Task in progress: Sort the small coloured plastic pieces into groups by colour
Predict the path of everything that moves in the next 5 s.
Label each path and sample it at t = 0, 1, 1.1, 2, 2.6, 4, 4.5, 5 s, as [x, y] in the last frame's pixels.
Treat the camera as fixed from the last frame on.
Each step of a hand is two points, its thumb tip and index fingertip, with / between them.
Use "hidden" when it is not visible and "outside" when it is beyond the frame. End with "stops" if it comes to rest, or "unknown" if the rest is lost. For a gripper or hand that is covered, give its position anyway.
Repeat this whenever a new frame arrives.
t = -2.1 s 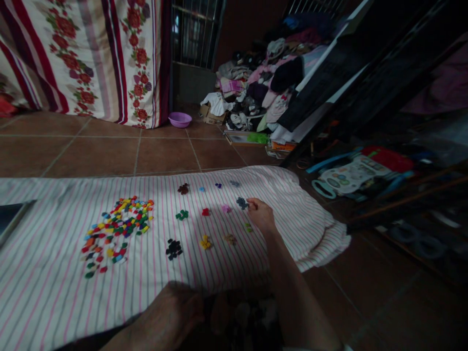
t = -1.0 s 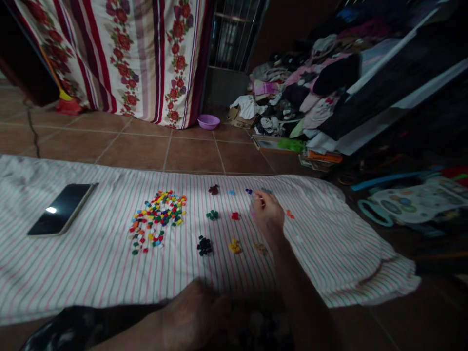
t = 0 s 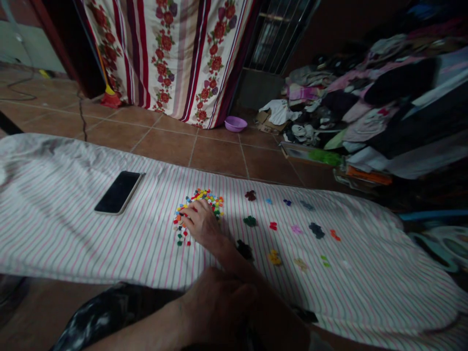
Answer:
small black plastic piece: hidden [214, 205] [227, 207] [246, 244] [243, 242] hidden hidden hidden
left hand: [247, 312]/[246, 310] [242, 307]/[236, 309] [243, 308]/[236, 310] [248, 276]/[246, 281] [247, 277]/[246, 280] [245, 287]/[244, 289] [245, 293]/[247, 287] [243, 290]/[249, 282]
right hand: [182, 216]/[180, 216] [217, 209]/[212, 208] [230, 211]/[225, 210] [251, 243]/[244, 247] [249, 242]/[240, 243] [220, 212]/[212, 207] [206, 203]/[202, 198] [205, 204]/[201, 202]

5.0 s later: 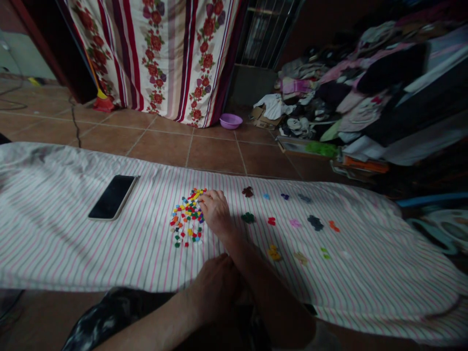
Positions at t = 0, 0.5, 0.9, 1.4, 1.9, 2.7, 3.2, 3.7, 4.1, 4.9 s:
small grey plastic piece: hidden hidden hidden [196, 198] [216, 195] [274, 198] [301, 204] [313, 214] [321, 222] [321, 222]
left hand: [243, 288]/[249, 280] [241, 288]/[247, 280] [241, 287]/[244, 279] [242, 290]/[244, 286] [238, 284]/[236, 291] [242, 279]/[239, 289] stops
right hand: [202, 203]/[197, 202] [201, 202]/[197, 203] [201, 201]/[198, 202] [200, 199]/[196, 200] [217, 198]/[212, 198] [276, 202]/[271, 197] [305, 208]/[299, 203] unknown

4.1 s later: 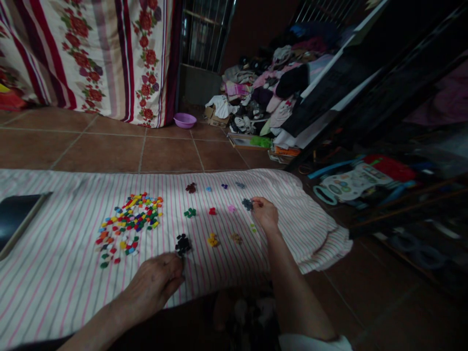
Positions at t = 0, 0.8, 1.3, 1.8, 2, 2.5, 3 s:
left hand: [178, 274]/[175, 283] [179, 273]/[175, 282] [181, 274]/[177, 282] [174, 261]/[167, 274] [129, 230]/[133, 231] [85, 233]/[94, 222] [88, 231]/[96, 225]
right hand: [256, 204]/[251, 200] [256, 205]/[250, 200] [249, 196]/[245, 191] [183, 191]/[175, 188] [154, 200]/[145, 195] [141, 203]/[136, 201] [140, 202]/[135, 202]

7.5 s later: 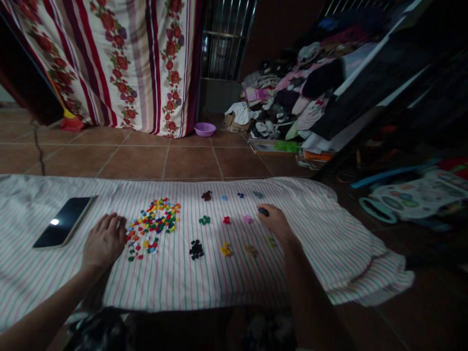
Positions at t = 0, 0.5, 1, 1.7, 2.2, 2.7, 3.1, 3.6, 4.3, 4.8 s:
small grey plastic piece: hidden hidden hidden hidden hidden [141, 203] [212, 196] [267, 206] [259, 209] [264, 208]
right hand: [260, 214]/[255, 208] [256, 212]/[255, 209] [226, 193]/[223, 189] [146, 209]/[148, 211] [140, 208]/[142, 207] [146, 206]/[138, 205] [211, 198]/[211, 195] [270, 209]/[267, 204] [264, 211]/[259, 208] [270, 213]/[262, 209]

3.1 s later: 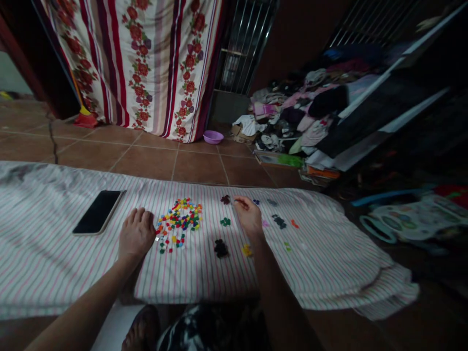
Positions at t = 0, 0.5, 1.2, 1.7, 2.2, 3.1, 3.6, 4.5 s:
small grey plastic piece: [235, 200] [283, 214] [275, 216] [280, 215] hidden hidden hidden hidden
right hand: [236, 202]/[233, 198] [287, 216]/[283, 212] [280, 218]/[274, 215] [287, 220]/[278, 216] unknown

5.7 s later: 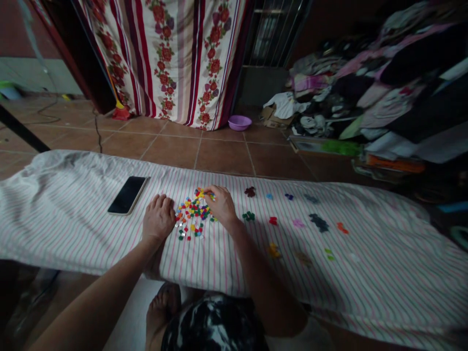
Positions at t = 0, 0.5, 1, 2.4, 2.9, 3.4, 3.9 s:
small grey plastic piece: [203, 191] [227, 194] [311, 208] [322, 216] hidden hidden hidden
right hand: [208, 196]/[202, 193] [232, 197]/[225, 194] [316, 212]/[308, 206] [331, 222]/[320, 214] [254, 195]/[247, 191] [199, 204]/[193, 203] [203, 199]/[199, 199]

